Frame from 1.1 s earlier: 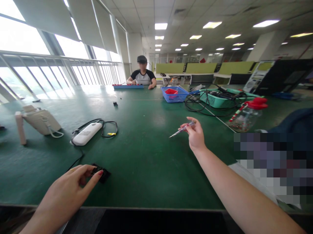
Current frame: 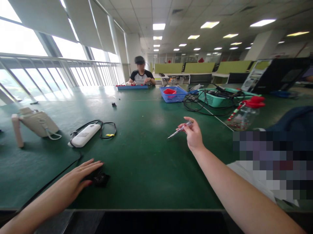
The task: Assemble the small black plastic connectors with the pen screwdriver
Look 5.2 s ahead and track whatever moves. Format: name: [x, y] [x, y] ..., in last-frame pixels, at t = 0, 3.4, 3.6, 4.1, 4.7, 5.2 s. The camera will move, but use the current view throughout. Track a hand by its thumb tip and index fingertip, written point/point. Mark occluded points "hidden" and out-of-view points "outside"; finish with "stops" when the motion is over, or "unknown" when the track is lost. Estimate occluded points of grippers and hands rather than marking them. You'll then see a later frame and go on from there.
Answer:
clear pen screwdriver: [180, 129] [193, 106] [175, 123] [174, 126] [174, 126] [173, 129]
black plastic connector housing: [101, 179] [161, 140] stops
left hand: [92, 178]/[101, 163] [163, 142]/[163, 135] stops
right hand: [184, 123]/[185, 119] [188, 107]/[194, 98] [179, 115]/[180, 112] [178, 121]/[179, 115] [177, 120]/[180, 115] [177, 122]/[179, 119]

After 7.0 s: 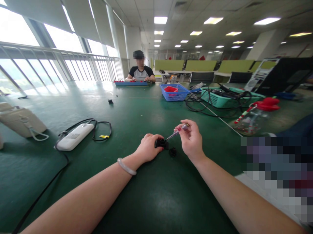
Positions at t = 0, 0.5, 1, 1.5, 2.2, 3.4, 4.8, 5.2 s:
clear pen screwdriver: [178, 131] [181, 133] [173, 136] [167, 139] [177, 132] [188, 130] [182, 133] [182, 134]
black plastic connector housing: [161, 144] [161, 144] [161, 143] [160, 143] [163, 141] [146, 163] [88, 192] [88, 193]
left hand: [162, 148]/[163, 140] [162, 149]/[163, 140] [162, 149]/[164, 140] [162, 148]/[163, 141] [163, 144]/[166, 136] [176, 174]/[178, 167] [84, 194]/[86, 177] [83, 194]/[89, 177]
right hand: [178, 128]/[180, 123] [184, 127]/[184, 121] [172, 135]/[171, 126] [166, 141]/[162, 133] [178, 132]/[179, 122] [192, 125]/[194, 116] [185, 127]/[186, 119] [185, 127]/[185, 119]

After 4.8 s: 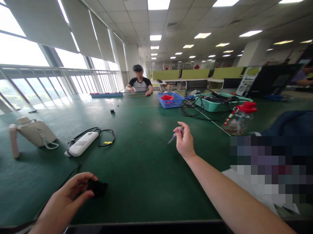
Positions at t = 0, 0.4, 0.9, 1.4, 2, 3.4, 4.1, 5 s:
black plastic connector housing: [97, 188] [97, 189] [99, 191] [98, 190] [101, 190] [144, 165] [162, 144] [161, 145]
left hand: [94, 189]/[94, 176] [92, 189]/[97, 175] [99, 197]/[106, 181] [82, 192]/[92, 174] [95, 196]/[107, 178] [140, 166]/[150, 156] [162, 147]/[161, 137] [163, 148]/[160, 142]

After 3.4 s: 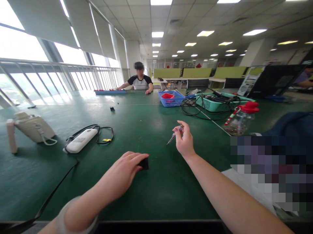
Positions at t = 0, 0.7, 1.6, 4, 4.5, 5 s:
black plastic connector housing: [143, 163] [161, 143] [160, 143] [160, 146] [160, 146] hidden
left hand: [138, 164]/[149, 155] [161, 145]/[161, 136] [162, 147]/[160, 141] unknown

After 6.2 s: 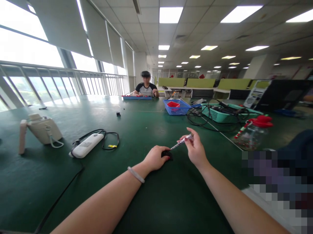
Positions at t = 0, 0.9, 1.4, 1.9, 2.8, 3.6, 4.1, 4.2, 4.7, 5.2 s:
right hand: [184, 137]/[186, 129] [185, 139]/[186, 133] [183, 141]/[187, 131] [179, 145]/[178, 134] [181, 141]/[183, 131] [184, 138]/[187, 133] stops

